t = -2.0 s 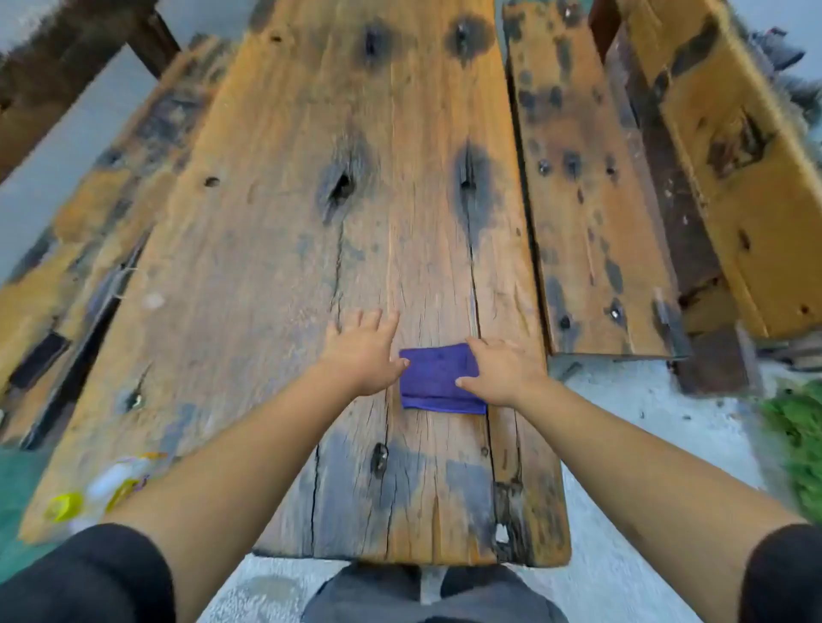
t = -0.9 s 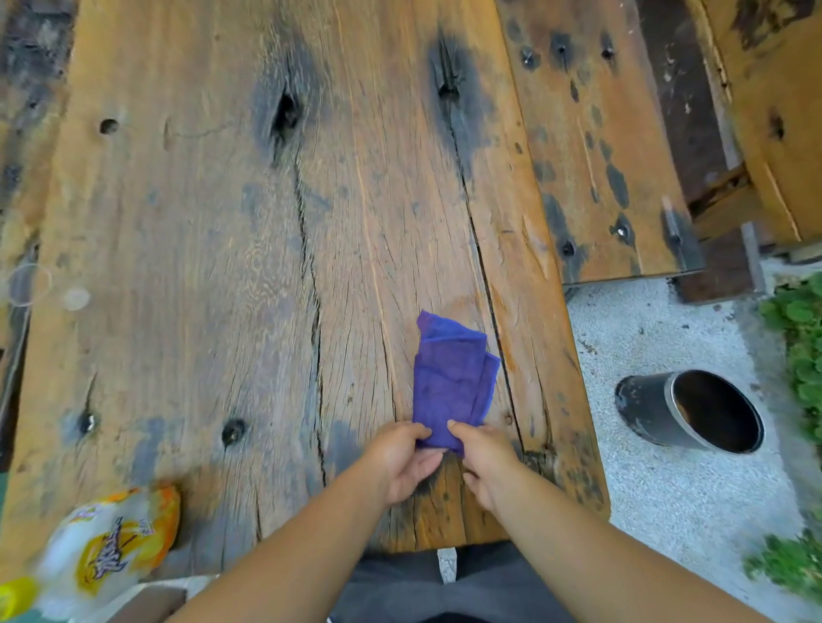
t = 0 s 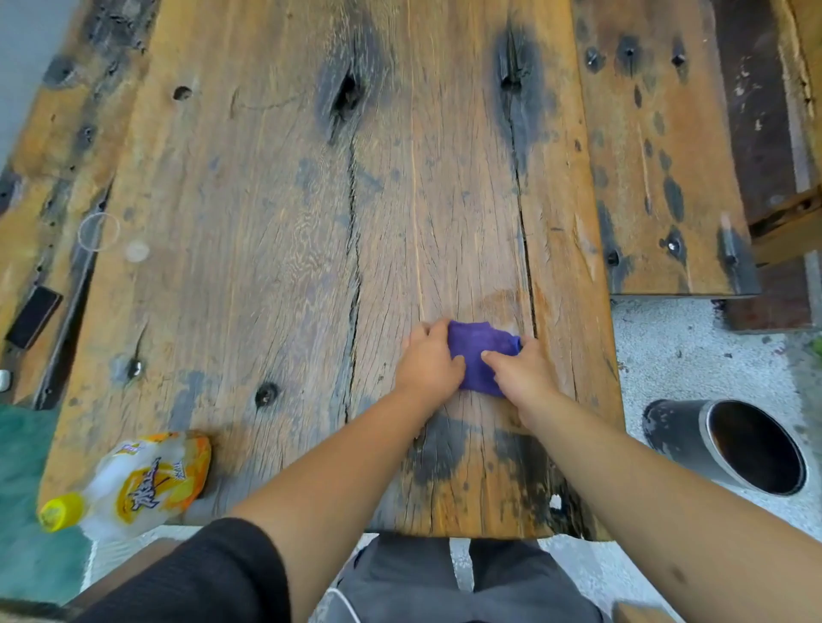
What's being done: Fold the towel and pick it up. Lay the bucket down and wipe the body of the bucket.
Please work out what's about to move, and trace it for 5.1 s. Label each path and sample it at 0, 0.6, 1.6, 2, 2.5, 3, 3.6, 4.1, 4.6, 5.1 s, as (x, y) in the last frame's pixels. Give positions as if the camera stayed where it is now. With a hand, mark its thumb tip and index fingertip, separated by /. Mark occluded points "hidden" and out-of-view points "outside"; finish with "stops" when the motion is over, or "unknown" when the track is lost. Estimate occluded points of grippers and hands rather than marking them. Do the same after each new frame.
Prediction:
purple towel: (482, 356) (494, 386) outside outside outside (803, 521) outside (793, 456) (762, 445) (783, 466)
black bucket with silver rim: (726, 444) (726, 444) (726, 444) (726, 444) (726, 444) (728, 441) (735, 417) (693, 440) (682, 433) (708, 437)
left hand: (459, 356)/(447, 329) (484, 383)/(493, 374) outside outside outside (737, 484)/(733, 474) (762, 428)/(753, 427) (709, 416)/(708, 409) (691, 410)/(702, 393) (734, 420)/(741, 413)
right hand: (483, 350)/(513, 337) (490, 398)/(494, 383) outside outside outside (809, 518)/(818, 522) outside (791, 472)/(794, 457) (758, 450)/(761, 443) (776, 465)/(786, 458)

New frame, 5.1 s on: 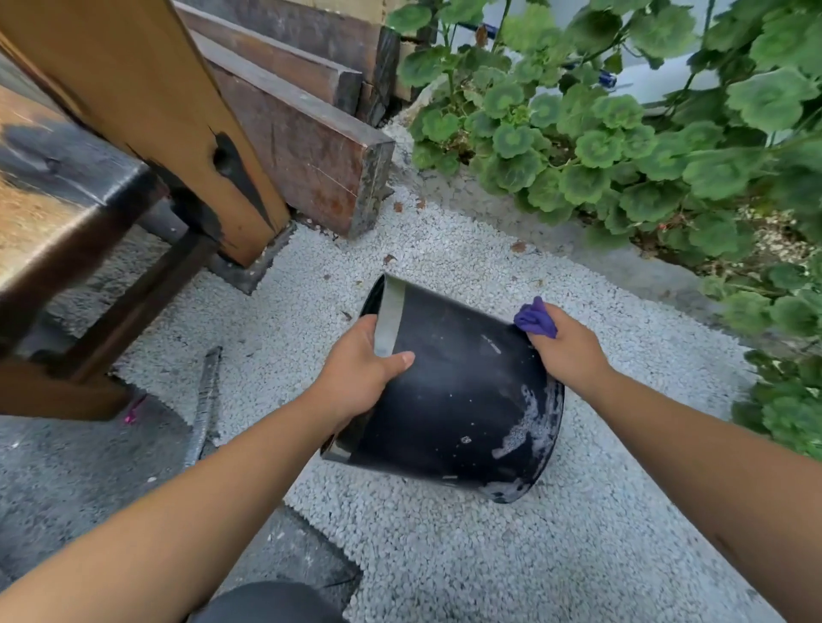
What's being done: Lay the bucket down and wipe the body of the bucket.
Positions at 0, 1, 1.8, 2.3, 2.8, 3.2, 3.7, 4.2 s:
purple towel: (536, 320) (462, 342) (478, 318) (486, 341) (517, 324) (505, 323) (465, 323) (556, 337)
black bucket with silver rim: (446, 390) (438, 393) (457, 392) (460, 391) (453, 382) (456, 393) (469, 390) (472, 378)
left hand: (409, 354)/(402, 334) (398, 363)/(387, 315) (443, 311)/(420, 281) (456, 319)/(433, 283) (424, 296)/(414, 262) (432, 358)/(399, 297) (452, 333)/(430, 297) (457, 309)/(441, 274)
right hand: (529, 328)/(526, 305) (457, 370)/(457, 324) (470, 333)/(477, 300) (478, 368)/(479, 331) (514, 334)/(516, 313) (497, 332)/(502, 310) (455, 345)/(459, 312) (546, 342)/(553, 329)

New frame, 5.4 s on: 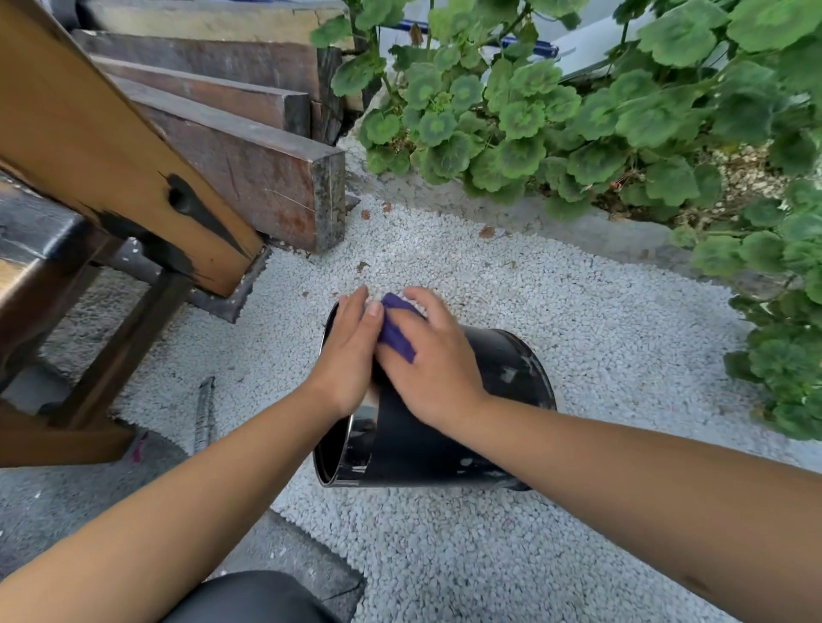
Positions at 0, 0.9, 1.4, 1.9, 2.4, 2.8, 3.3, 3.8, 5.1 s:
purple towel: (398, 326) (493, 317) (506, 323) (408, 294) (521, 313) (405, 286) (498, 308) (506, 289) (514, 323)
black bucket with silver rim: (432, 399) (423, 388) (435, 391) (443, 383) (454, 378) (448, 369) (440, 372) (448, 356) (447, 348)
left hand: (378, 301)/(365, 286) (347, 297)/(349, 296) (375, 331)/(363, 295) (392, 296)/(371, 268) (401, 263)/(389, 257) (381, 263)/(401, 286) (361, 260)/(360, 263) (372, 309)/(352, 264) (377, 282)/(379, 268)
right hand: (377, 342)/(377, 315) (488, 323)/(501, 342) (496, 322)/(509, 338) (395, 303)/(401, 260) (513, 316)/(523, 339) (400, 291)/(397, 303) (493, 315)/(497, 299) (504, 292)/(506, 305) (520, 288)/(500, 277)

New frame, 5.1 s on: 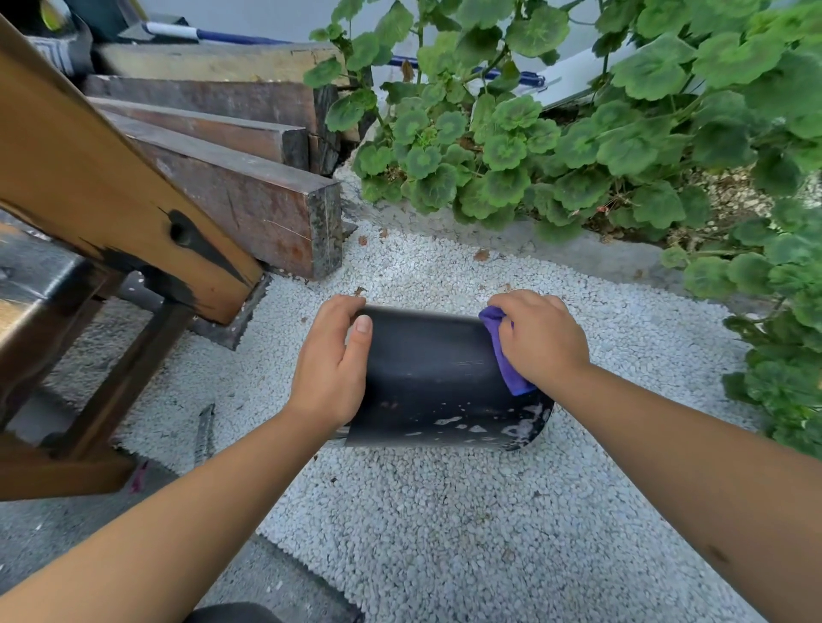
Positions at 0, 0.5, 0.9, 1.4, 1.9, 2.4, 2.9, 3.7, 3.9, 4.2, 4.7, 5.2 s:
purple towel: (505, 349) (515, 333) (417, 319) (508, 332) (503, 317) (477, 312) (425, 320) (400, 312) (372, 321) (436, 308) (507, 305) (389, 326)
left hand: (362, 315)/(367, 300) (366, 317)/(369, 302) (375, 311)/(377, 297) (368, 300)/(371, 282) (337, 287)/(350, 283) (389, 322)/(387, 292) (382, 313)/(374, 292) (367, 309)/(360, 299) (365, 310)/(362, 307) (338, 315)/(336, 301) (359, 302)/(356, 290) (347, 300)/(350, 294)
right hand: (509, 315)/(490, 303) (516, 315)/(508, 292) (411, 298)/(401, 269) (505, 310)/(504, 295) (496, 302)/(491, 297) (475, 295)/(467, 283) (417, 316)/(416, 292) (392, 320)/(393, 295) (373, 330)/(367, 306) (431, 322)/(431, 296) (493, 308)/(498, 284) (379, 342)/(379, 304)

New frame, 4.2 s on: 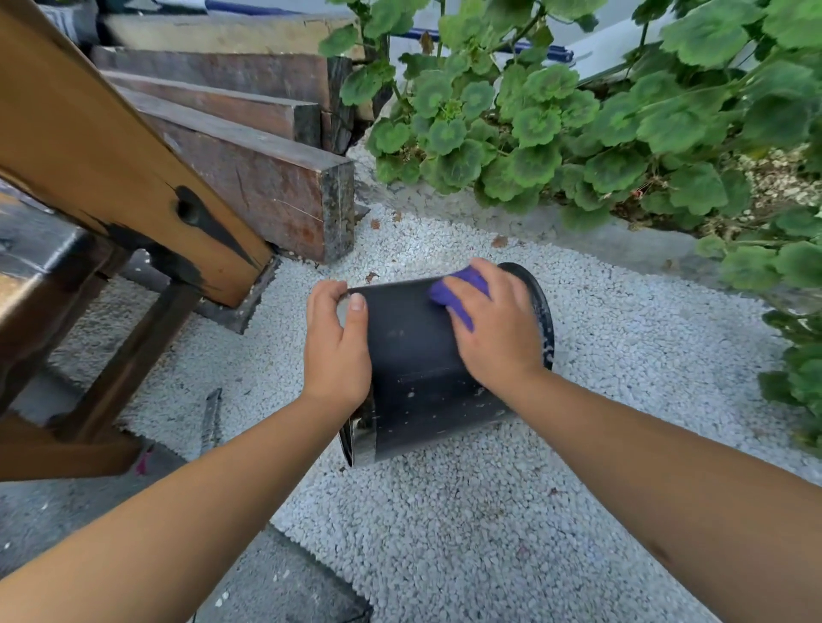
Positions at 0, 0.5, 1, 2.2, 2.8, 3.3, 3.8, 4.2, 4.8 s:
purple towel: (459, 294) (534, 293) (410, 311) (506, 299) (403, 303) (497, 304) (461, 299) (481, 298) (539, 297)
black bucket with silver rim: (442, 364) (449, 359) (453, 358) (431, 374) (437, 372) (427, 377) (436, 370) (436, 362) (434, 363)
left hand: (357, 298)/(353, 284) (380, 285)/(375, 272) (366, 282)/(369, 276) (380, 316)/(335, 274) (407, 315)/(373, 271) (385, 329)/(354, 287) (413, 309)/(387, 271) (412, 292)/(383, 255) (407, 299)/(381, 264)
right hand: (453, 310)/(453, 281) (518, 297)/(524, 270) (399, 328)/(399, 287) (500, 288)/(505, 265) (398, 307)/(397, 274) (487, 315)/(490, 292) (455, 314)/(454, 283) (470, 310)/(473, 284) (530, 326)/(553, 263)

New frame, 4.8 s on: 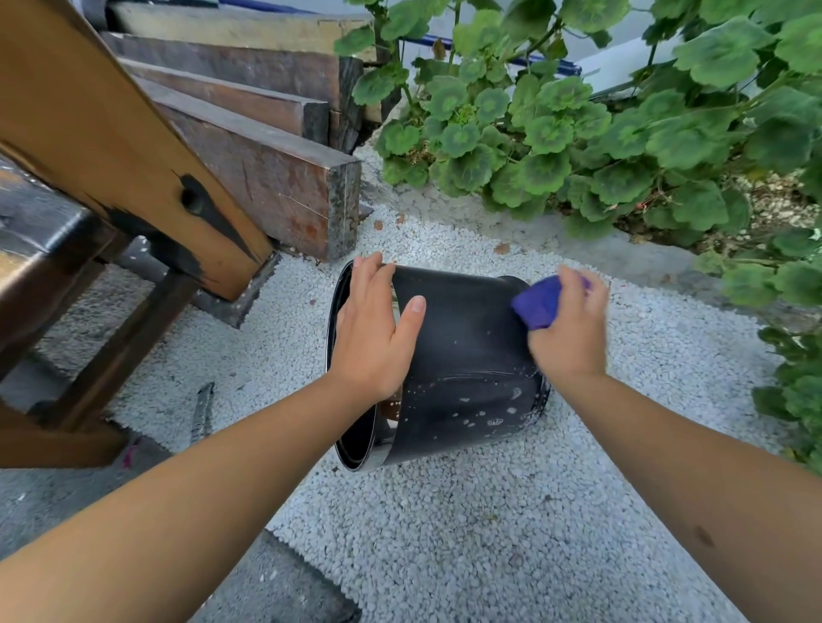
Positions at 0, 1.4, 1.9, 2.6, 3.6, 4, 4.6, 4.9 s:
purple towel: (543, 302) (525, 323) (523, 331) (441, 285) (463, 330) (405, 333) (462, 336) (401, 339)
black bucket with silver rim: (439, 362) (435, 363) (423, 351) (432, 354) (413, 356) (410, 356) (412, 356) (408, 350)
left hand: (416, 296)/(389, 261) (398, 310)/(363, 262) (421, 288)/(391, 250) (439, 287)/(436, 259) (388, 290)/(380, 258) (365, 295)/(357, 266) (396, 291)/(381, 257) (381, 289)/(372, 261)
right hand: (533, 330)/(559, 268) (518, 331)/(531, 304) (512, 324)/(533, 309) (430, 285)/(444, 246) (455, 332)/(463, 304) (382, 358)/(386, 317) (451, 333)/(465, 305) (381, 365)/(384, 319)

